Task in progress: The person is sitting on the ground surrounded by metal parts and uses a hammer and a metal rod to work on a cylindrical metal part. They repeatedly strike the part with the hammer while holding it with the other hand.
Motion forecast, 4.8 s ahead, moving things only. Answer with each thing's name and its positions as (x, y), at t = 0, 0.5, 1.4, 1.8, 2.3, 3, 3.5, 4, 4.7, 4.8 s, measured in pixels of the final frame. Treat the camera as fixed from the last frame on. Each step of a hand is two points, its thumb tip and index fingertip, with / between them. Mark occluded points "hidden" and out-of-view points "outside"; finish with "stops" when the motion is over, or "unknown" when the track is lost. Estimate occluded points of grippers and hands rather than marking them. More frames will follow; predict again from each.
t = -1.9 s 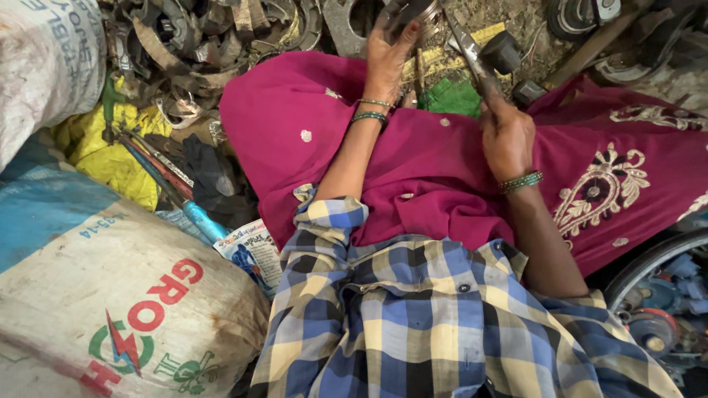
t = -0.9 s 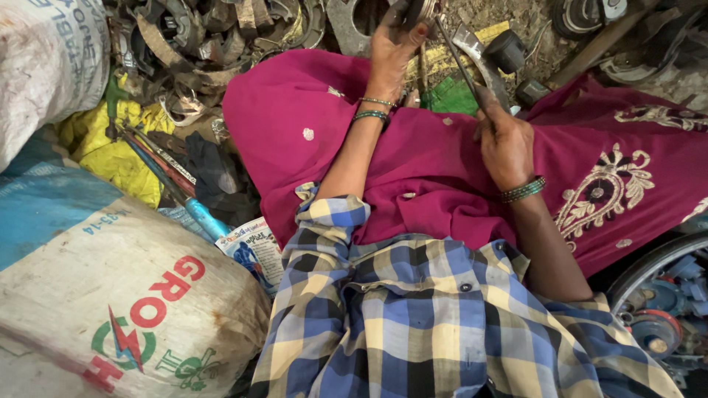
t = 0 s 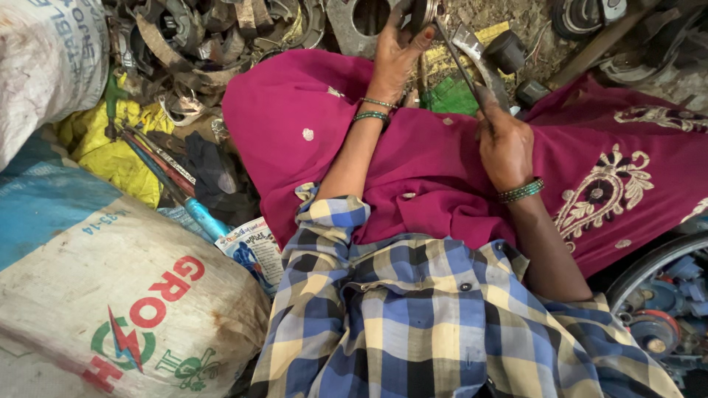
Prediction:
grooved cylindrical metal piston: (425, 13) (423, 15) (425, 16) (427, 18) (432, 23) (430, 20) (429, 17) (424, 22) (424, 32) (423, 32)
thin metal rod with dark handle: (465, 72) (469, 77) (467, 76) (469, 78) (477, 66) (474, 70) (475, 68) (479, 71) (657, 53) (698, 137)
left hand: (436, 31)/outside (446, 37)/outside (439, 34)/outside (442, 34)/outside (448, 36)/outside (443, 35)/outside (444, 32)/outside (446, 34)/outside (420, 26)/(426, 15) (413, 23)/(419, 14)
right hand: (484, 115)/(479, 94) (490, 122)/(487, 89) (489, 120)/(482, 96) (489, 123)/(483, 95) (492, 112)/(491, 92) (493, 114)/(492, 102) (502, 115)/(496, 88) (502, 113)/(495, 83) (634, 70)/(638, 58) outside

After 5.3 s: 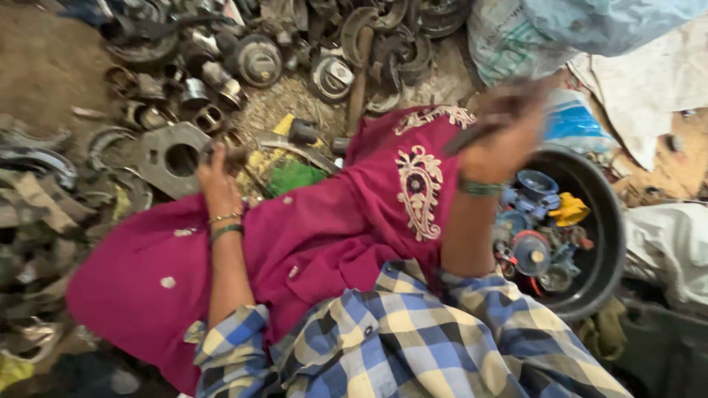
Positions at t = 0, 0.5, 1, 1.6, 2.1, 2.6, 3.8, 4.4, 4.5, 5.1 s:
grooved cylindrical metal piston: (230, 153) (265, 152) (271, 148) (281, 139) (261, 141) (225, 148) (197, 148) stops
thin metal rod with dark handle: (492, 124) (390, 144) (312, 159) (297, 152) (287, 156) (296, 154) (265, 180) (273, 180) (272, 178) (277, 158)
left hand: (219, 145)/(218, 141) (268, 153)/(258, 138) (272, 151)/(264, 140) (289, 160)/(261, 125) (259, 149)/(254, 133) (226, 144)/(226, 133) (199, 149)/(188, 128) (207, 146)/(188, 125) (208, 145)/(190, 124) (203, 147)/(200, 130)
right hand: (541, 93)/(526, 87) (279, 165)/(281, 147) (286, 155)/(287, 147) (298, 146)/(289, 148) (285, 150)/(276, 149) (294, 155)/(282, 149) (298, 205)/(282, 182) (302, 208)/(290, 192) (302, 207)/(290, 190) (305, 187)/(297, 180)

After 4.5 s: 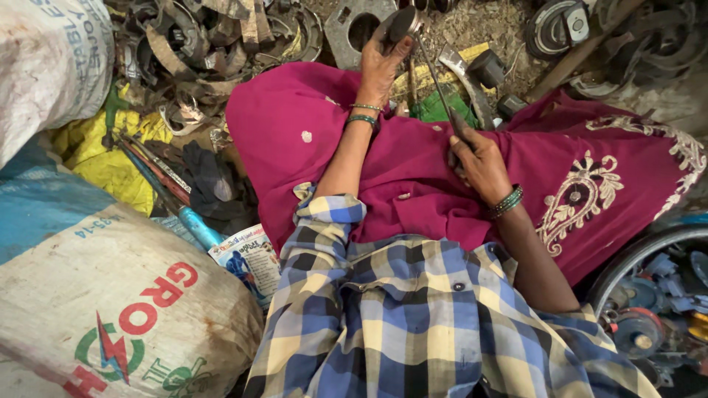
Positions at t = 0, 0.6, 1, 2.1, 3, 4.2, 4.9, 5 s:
grooved cylindrical metal piston: (403, 25) (404, 26) (403, 26) (407, 28) (407, 30) (446, 56) (424, 34) (433, 34)
thin metal rod with dark handle: (444, 97) (462, 79) (453, 86) (454, 89) (454, 88) (472, 75) (509, 47) (515, 51)
left hand: (417, 28)/outside (409, 28)/(410, 9) (411, 29)/(407, 8) (416, 32)/(411, 13) (416, 33)/(410, 15) (453, 66)/(447, 25) (427, 38)/(427, 14) (430, 39)/(431, 18)
right hand: (453, 142)/(450, 120) (468, 124)/(464, 114) (471, 126)/(470, 122) (471, 131)/(467, 123) (466, 131)/(462, 117) (478, 123)/(472, 114) (502, 54)/(512, 35) (505, 61)/(520, 40)

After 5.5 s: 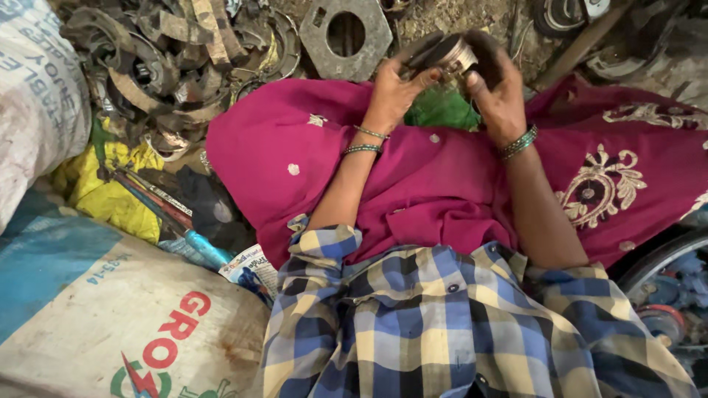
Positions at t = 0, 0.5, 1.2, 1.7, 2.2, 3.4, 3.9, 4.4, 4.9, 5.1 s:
grooved cylindrical metal piston: (451, 57) (456, 60) (464, 64) (465, 66) (478, 70) (458, 75) (461, 73) (459, 77) stops
left hand: (441, 73)/(438, 34) (447, 75)/(440, 30) (447, 69)/(443, 42) (449, 72)/(444, 49) (459, 86)/(451, 57) (464, 95)/(450, 54) (465, 95)/(456, 48) (466, 100)/(453, 52) stops
right hand: (465, 71)/(477, 29) (460, 80)/(468, 47) (488, 58)/(470, 54) (491, 55)/(470, 53) (502, 49)/(475, 46) (492, 49)/(454, 55) (485, 51)/(461, 56) (482, 55)/(460, 59) (478, 55)/(458, 60) (475, 57)/(456, 68)

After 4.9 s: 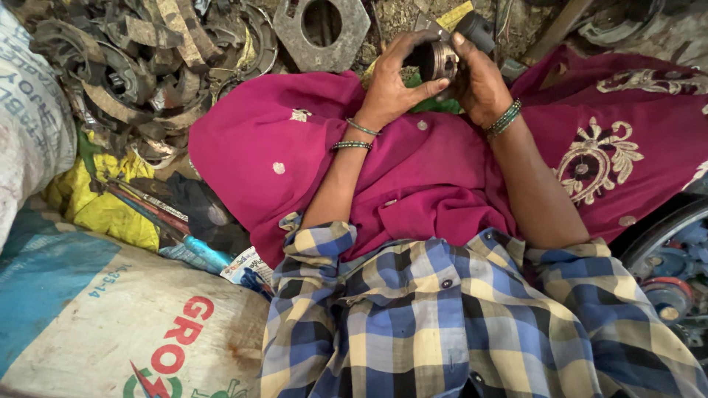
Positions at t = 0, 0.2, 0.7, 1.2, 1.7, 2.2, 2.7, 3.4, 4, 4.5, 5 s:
grooved cylindrical metal piston: (439, 61) (438, 61) (438, 40) (428, 48) (432, 49) (426, 46) (419, 48) (423, 47) (395, 41) (428, 73) (432, 83)
left hand: (447, 83)/(431, 35) (448, 81)/(434, 37) (423, 42)/(422, 19) (420, 45)/(420, 25) (422, 49)/(420, 26) (416, 40)/(421, 27) (412, 43)/(421, 31) (418, 48)/(420, 26) (413, 46)/(398, 19) (439, 94)/(429, 48) (433, 94)/(420, 61)
right hand: (459, 34)/(439, 41) (457, 36)/(438, 49) (426, 64)/(452, 13) (420, 74)/(442, 28) (420, 73)/(444, 28) (423, 74)/(433, 40) (424, 75)/(435, 38) (422, 74)/(447, 21) (495, 13)/outside (431, 70)/(433, 47) (415, 95)/(432, 58)

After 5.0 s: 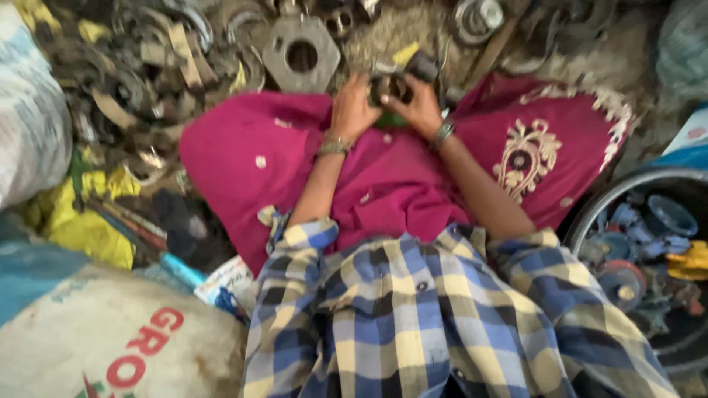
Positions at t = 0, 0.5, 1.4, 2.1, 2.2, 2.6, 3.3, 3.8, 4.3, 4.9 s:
grooved cylindrical metal piston: (388, 88) (385, 93) (384, 85) (382, 70) (379, 69) (381, 73) (380, 71) stops
left hand: (390, 99)/(378, 73) (387, 104)/(367, 72) (391, 97)/(374, 60) (391, 79)/(377, 54) (384, 72)/(383, 59) (382, 69)/(390, 64) (390, 79)/(380, 64) (390, 78)/(384, 60) (387, 74)/(381, 52) (387, 80)/(380, 55)
right hand: (374, 95)/(386, 70) (372, 106)/(382, 67) (374, 91)/(389, 63) (391, 76)/(384, 60) (390, 75)/(386, 59) (387, 77)/(386, 64) (390, 73)/(390, 62) (391, 74)/(396, 64) (390, 68)/(392, 63) (393, 78)/(394, 71)

